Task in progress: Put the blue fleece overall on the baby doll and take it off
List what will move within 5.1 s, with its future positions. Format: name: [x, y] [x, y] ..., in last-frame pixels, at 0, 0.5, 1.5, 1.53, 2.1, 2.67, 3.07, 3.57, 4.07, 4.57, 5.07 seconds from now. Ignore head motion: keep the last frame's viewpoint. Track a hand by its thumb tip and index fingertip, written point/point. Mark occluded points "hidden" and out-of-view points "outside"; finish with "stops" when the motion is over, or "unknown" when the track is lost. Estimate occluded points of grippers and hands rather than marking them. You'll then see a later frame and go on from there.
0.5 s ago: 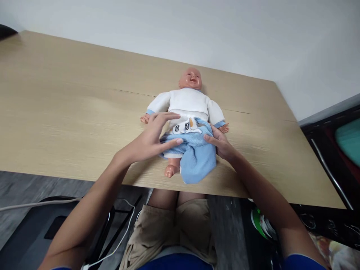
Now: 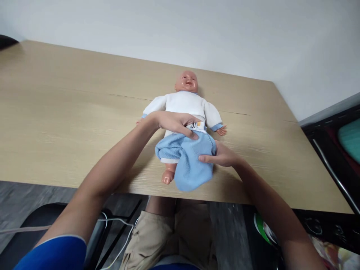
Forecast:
blue fleece overall: [188, 153] [191, 153] [194, 146] [194, 146] [196, 144] [196, 144] [198, 149] [200, 156] [195, 169] [197, 168] [194, 155]
left hand: [197, 146]/[197, 139] [188, 155]/[192, 148] [177, 167]/[191, 155] [174, 168]/[191, 156] [194, 155]/[191, 154] [188, 159]/[194, 152] [195, 155]/[202, 149] [194, 160]/[204, 152] [190, 168]/[197, 154] [197, 171]/[201, 153] [191, 163]/[196, 152]
right hand: [196, 160]/[194, 150] [198, 163]/[201, 155] [210, 154]/[196, 155] [211, 153]/[196, 156] [208, 157]/[196, 148] [204, 158]/[196, 144] [197, 155]/[199, 141] [210, 161]/[212, 160] [201, 181]/[205, 178] [210, 172]/[207, 166] [210, 163]/[213, 160]

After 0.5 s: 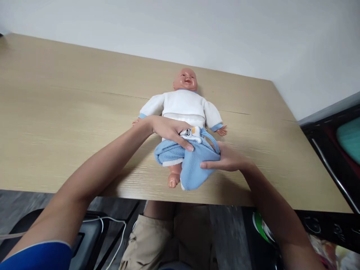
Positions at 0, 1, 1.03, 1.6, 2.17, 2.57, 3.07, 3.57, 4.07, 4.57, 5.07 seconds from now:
blue fleece overall: [191, 155] [195, 148] [195, 147] [197, 146] [197, 146] [199, 150] [201, 157] [196, 172] [197, 170] [194, 157] [188, 157]
left hand: [189, 158]/[193, 149] [177, 171]/[192, 158] [174, 173]/[191, 159] [196, 158]/[192, 156] [188, 162]/[194, 153] [196, 158]/[203, 150] [195, 162]/[205, 154] [190, 170]/[197, 155] [198, 174]/[202, 154] [191, 166]/[197, 154] [173, 167]/[173, 147]
right hand: [199, 166]/[201, 157] [212, 157]/[197, 157] [214, 155]/[197, 158] [210, 160]/[196, 149] [205, 160]/[196, 145] [198, 157]/[199, 142] [212, 163]/[214, 162] [201, 184]/[206, 181] [211, 174]/[207, 167] [211, 165]/[214, 161] [210, 150]/[210, 148]

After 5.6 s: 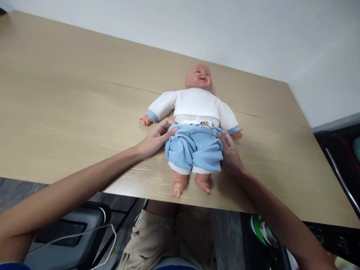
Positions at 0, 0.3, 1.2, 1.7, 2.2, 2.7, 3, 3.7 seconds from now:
baby doll: [196, 113] [196, 113] [196, 113] [196, 113] [203, 117] [199, 117] stops
blue fleece overall: [195, 147] [193, 147] [195, 141] [194, 143] [203, 142] [194, 141] stops
left hand: [180, 129]/[175, 130] [180, 125]/[176, 126] [186, 115]/[182, 118] [170, 134]/[174, 127] [178, 125]/[178, 123] [178, 110]/[173, 114] [181, 116]/[176, 117] [179, 114]/[176, 120]
right hand: [217, 133]/[215, 138] [216, 132]/[214, 137] [218, 119]/[211, 120] [215, 134]/[214, 129] [225, 123]/[220, 123] [222, 123]/[217, 121] [221, 127]/[218, 125] [222, 123]/[216, 124]

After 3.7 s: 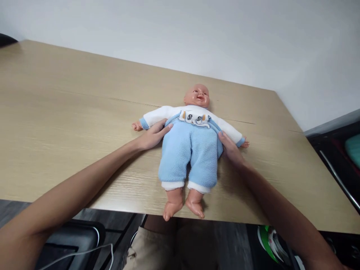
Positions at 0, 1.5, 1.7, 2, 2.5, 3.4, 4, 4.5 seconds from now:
left hand: [175, 124]/[172, 130] [170, 119]/[169, 123] [171, 120]/[169, 124] [168, 117]/[168, 122] [171, 120]/[169, 123] [168, 114]/[167, 119] [167, 118]/[165, 120] [167, 128]/[168, 125]
right hand: [217, 131]/[211, 132] [218, 128]/[215, 131] [217, 128]/[214, 131] [219, 129]/[215, 130] [218, 137]/[219, 137] [212, 121]/[216, 126] [165, 117]/[160, 111] [175, 110]/[169, 103]

